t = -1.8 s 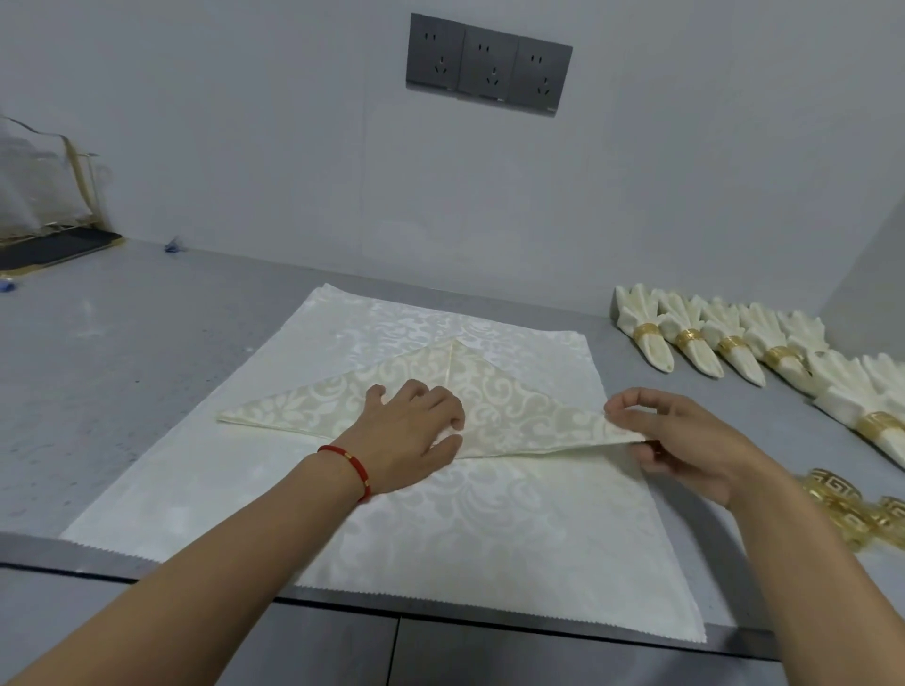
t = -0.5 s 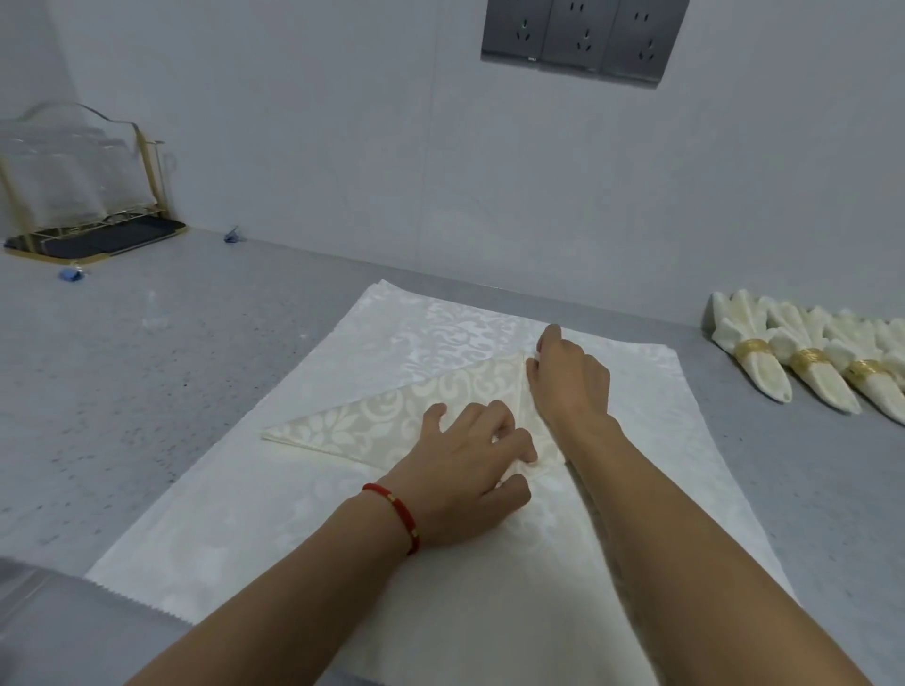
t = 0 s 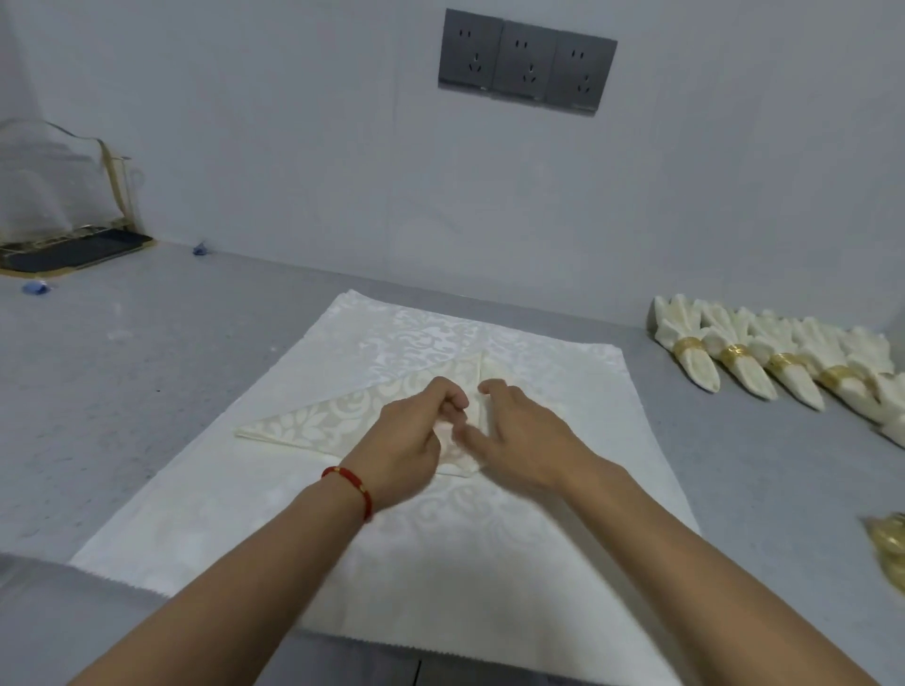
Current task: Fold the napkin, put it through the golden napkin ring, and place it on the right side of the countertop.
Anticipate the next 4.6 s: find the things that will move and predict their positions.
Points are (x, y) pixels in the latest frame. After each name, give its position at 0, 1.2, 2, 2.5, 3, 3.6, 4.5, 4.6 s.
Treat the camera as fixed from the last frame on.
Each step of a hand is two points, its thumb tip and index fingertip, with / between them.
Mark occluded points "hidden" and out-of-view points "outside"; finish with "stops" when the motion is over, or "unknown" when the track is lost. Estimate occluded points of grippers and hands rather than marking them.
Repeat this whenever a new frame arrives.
cream patterned napkin: (445, 410) (478, 410) (492, 407) (496, 421) (517, 423) (537, 432) stops
left hand: (415, 439)/(463, 409) (434, 350)/(411, 369) (455, 366)/(447, 347) (510, 421)/(484, 395) (480, 404)/(476, 384) (456, 400)/(466, 397) (452, 407)/(479, 419) (452, 411)/(474, 420)
right hand: (459, 427)/(481, 385) (491, 458)/(493, 397) (487, 444)/(477, 416) (492, 350)/(482, 345) (572, 392)/(584, 395) (610, 427)/(609, 424) (616, 430)/(608, 426) (617, 429)/(603, 431)

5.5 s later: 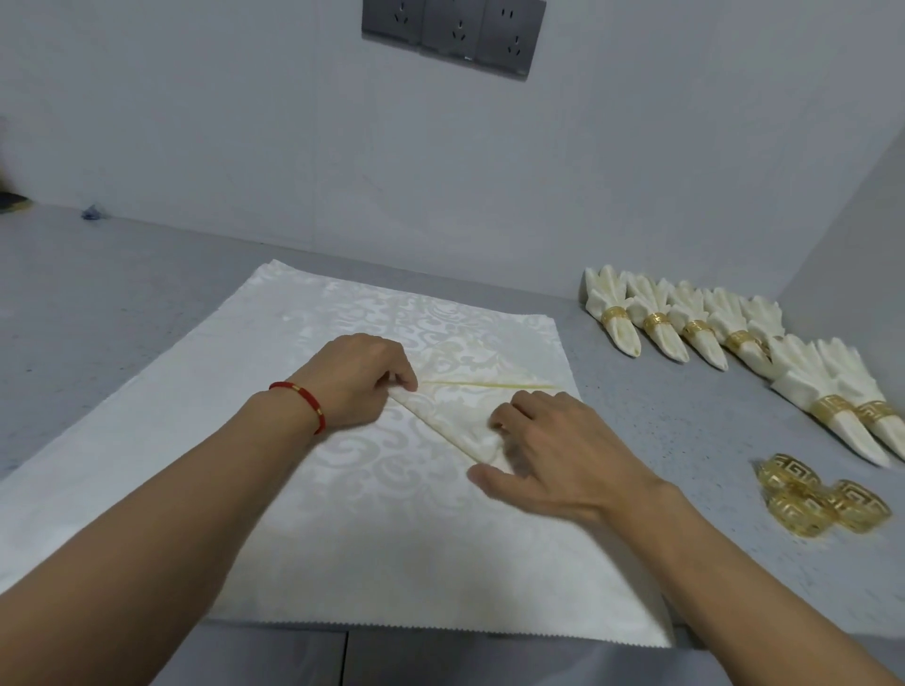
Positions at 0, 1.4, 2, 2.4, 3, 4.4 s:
cream patterned napkin: (474, 396) (455, 382) (455, 381) (460, 389) (483, 396) (496, 394)
left hand: (380, 379)/(412, 386) (391, 368)/(413, 381) (399, 357)/(396, 373) (398, 363)/(404, 381) (422, 364)/(422, 380) (432, 376)/(442, 375)
right hand: (477, 462)/(504, 434) (461, 310)/(464, 333) (475, 335)/(485, 356) (491, 348)/(497, 332) (471, 386)/(474, 387) (469, 399)/(483, 389)

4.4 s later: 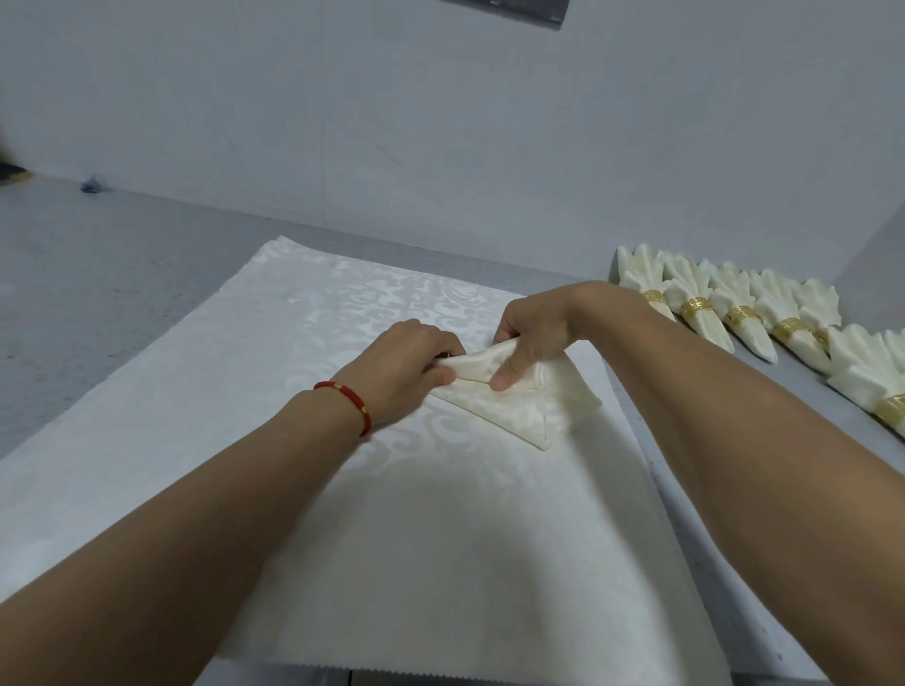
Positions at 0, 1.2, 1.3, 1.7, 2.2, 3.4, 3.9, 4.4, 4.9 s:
cream patterned napkin: (520, 389) (545, 453) (549, 450) (534, 458) (555, 455) (444, 315) (508, 372) (517, 395) (541, 462)
golden napkin ring: (873, 530) (873, 530) (873, 530) (873, 530) (873, 530) (538, 502) (532, 424) (539, 443) (537, 466)
left hand: (449, 367)/(460, 367) (471, 438)/(481, 435) (476, 442)/(485, 432) (480, 420)/(487, 415) (525, 436)/(528, 424) (454, 345)/(469, 330) (499, 418)/(536, 410) (529, 376)/(532, 405) (512, 403)/(503, 409)
right hand: (490, 395)/(505, 382) (534, 475)/(563, 447) (555, 457)/(579, 449) (554, 444)/(596, 434) (692, 421)/(721, 438) (527, 523)/(565, 508) (518, 445)/(554, 459) (518, 458)/(559, 454) (579, 405)/(587, 394)

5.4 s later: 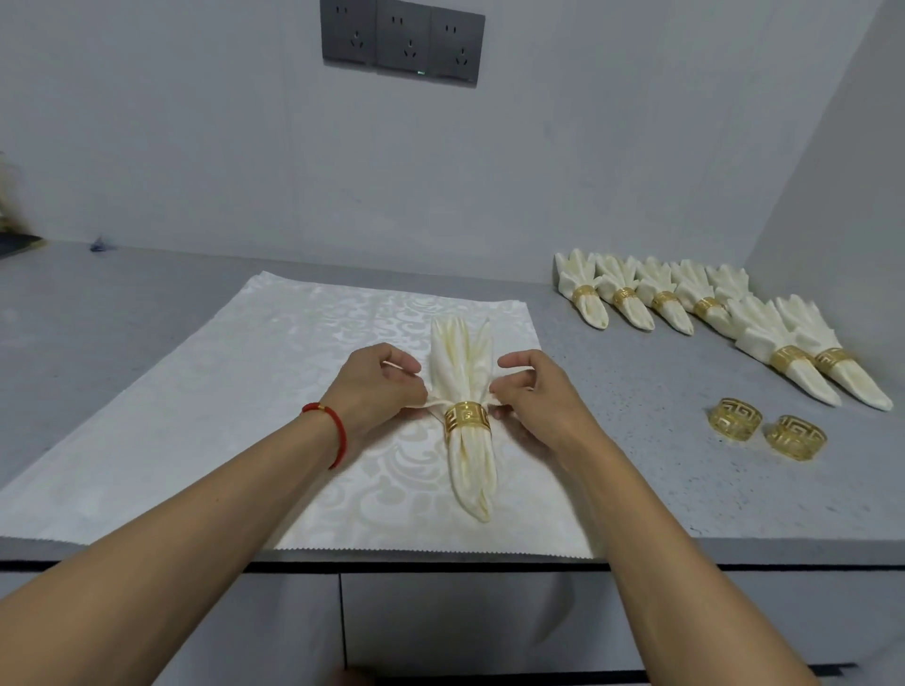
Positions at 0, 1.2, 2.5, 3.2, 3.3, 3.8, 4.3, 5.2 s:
cream patterned napkin: (465, 410) (533, 344) (700, 320) (711, 334) (722, 342) stops
golden napkin ring: (465, 417) (557, 378) hidden (732, 351) stops
cream patterned napkin: (318, 389) (318, 389) (318, 389) (318, 389) (318, 389) (318, 389) (326, 408) (332, 408)
left hand: (420, 397)/(416, 378) (513, 304)/(499, 289) (642, 387)/(642, 374) (561, 433)/(566, 422) (581, 442)/(584, 428) (560, 419)/(568, 397) (406, 543)/(409, 502) (197, 415)/(192, 410)
right hand: (498, 387)/(500, 367) (543, 365)/(583, 353) (707, 335)/(717, 326) (695, 362)/(701, 382) (708, 364)/(719, 386) (660, 360)/(657, 356) (485, 523)/(493, 503) (551, 444)/(562, 448)

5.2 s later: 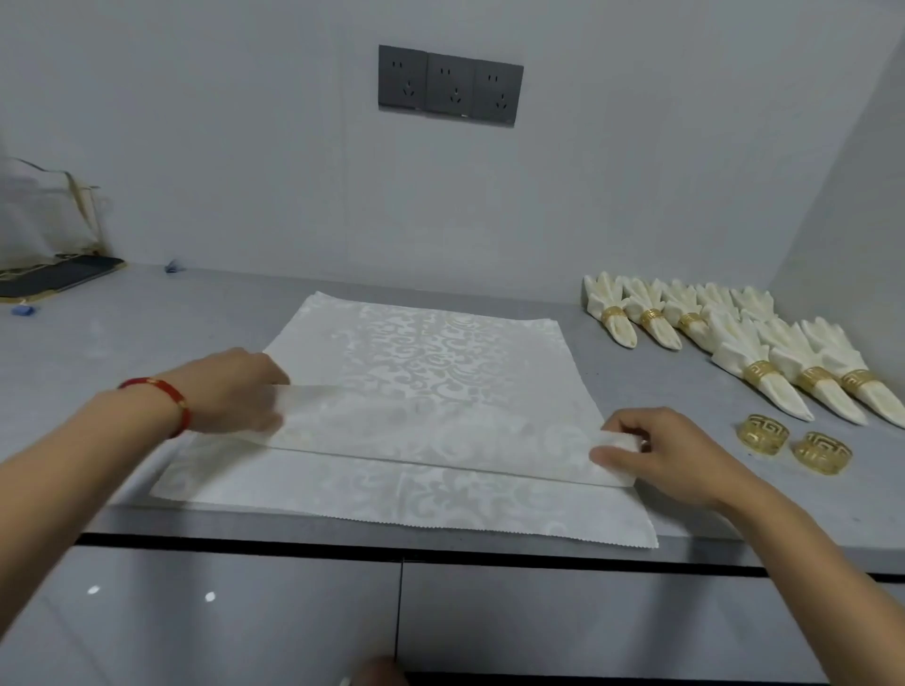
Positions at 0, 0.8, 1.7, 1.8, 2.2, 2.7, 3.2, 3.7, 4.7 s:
cream patterned napkin: (417, 410) (422, 404) (428, 398) (427, 397) (428, 395) (420, 380) (433, 394) (437, 386) (449, 389)
left hand: (285, 417)/(282, 413) (271, 357)/(253, 373) (289, 335)/(277, 345) (291, 336)/(276, 345) (293, 333)/(275, 343) (400, 370)/(407, 354) (347, 394)/(339, 365) (322, 394)/(315, 364) (305, 326)/(312, 319)
right hand: (593, 449)/(602, 454) (597, 371)/(624, 399) (567, 359)/(575, 373) (567, 359)/(574, 373) (563, 356)/(571, 369) (435, 368)/(439, 361) (539, 413)/(556, 385) (368, 378)/(362, 365) (369, 384)/(357, 367)

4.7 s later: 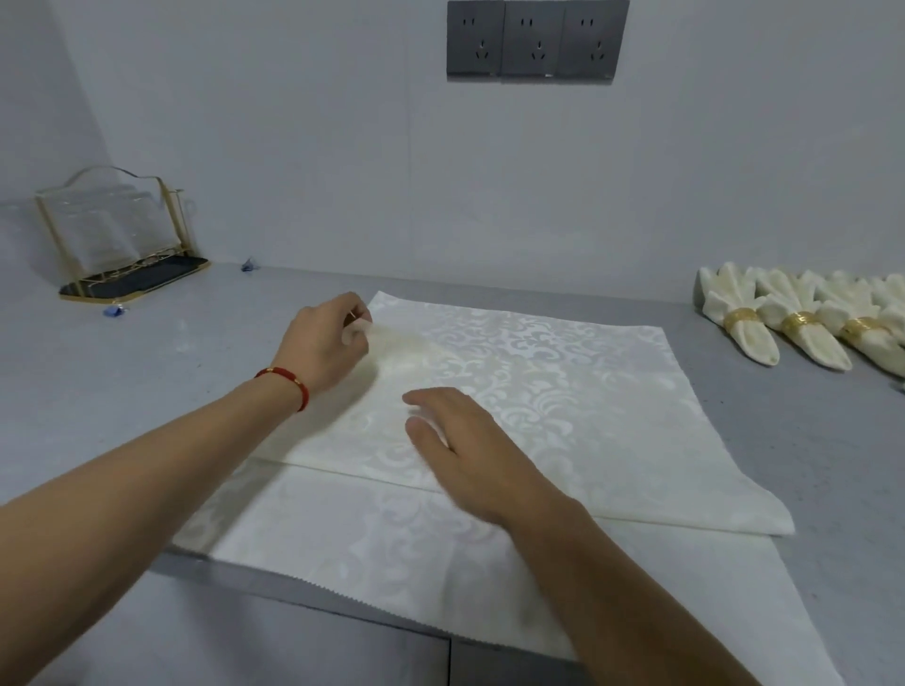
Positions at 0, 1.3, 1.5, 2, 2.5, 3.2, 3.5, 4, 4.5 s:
cream patterned napkin: (516, 424) (523, 438) (521, 445) (529, 433) (502, 435) (511, 433) (507, 440) (495, 438) (498, 443)
left hand: (353, 335)/(361, 328) (382, 448)/(394, 411) (384, 450)/(396, 411) (408, 425)/(401, 417) (476, 431)/(450, 411) (494, 447)/(453, 415) (494, 446)/(453, 415) (494, 443)/(453, 413) (501, 453)/(485, 406)
right hand: (416, 414)/(406, 389) (467, 457)/(466, 435) (468, 414)/(482, 406) (425, 431)/(428, 385) (596, 373)/(596, 354) (682, 363)/(684, 375) (642, 382)/(646, 402) (515, 464)/(513, 472) (538, 472)/(531, 482)

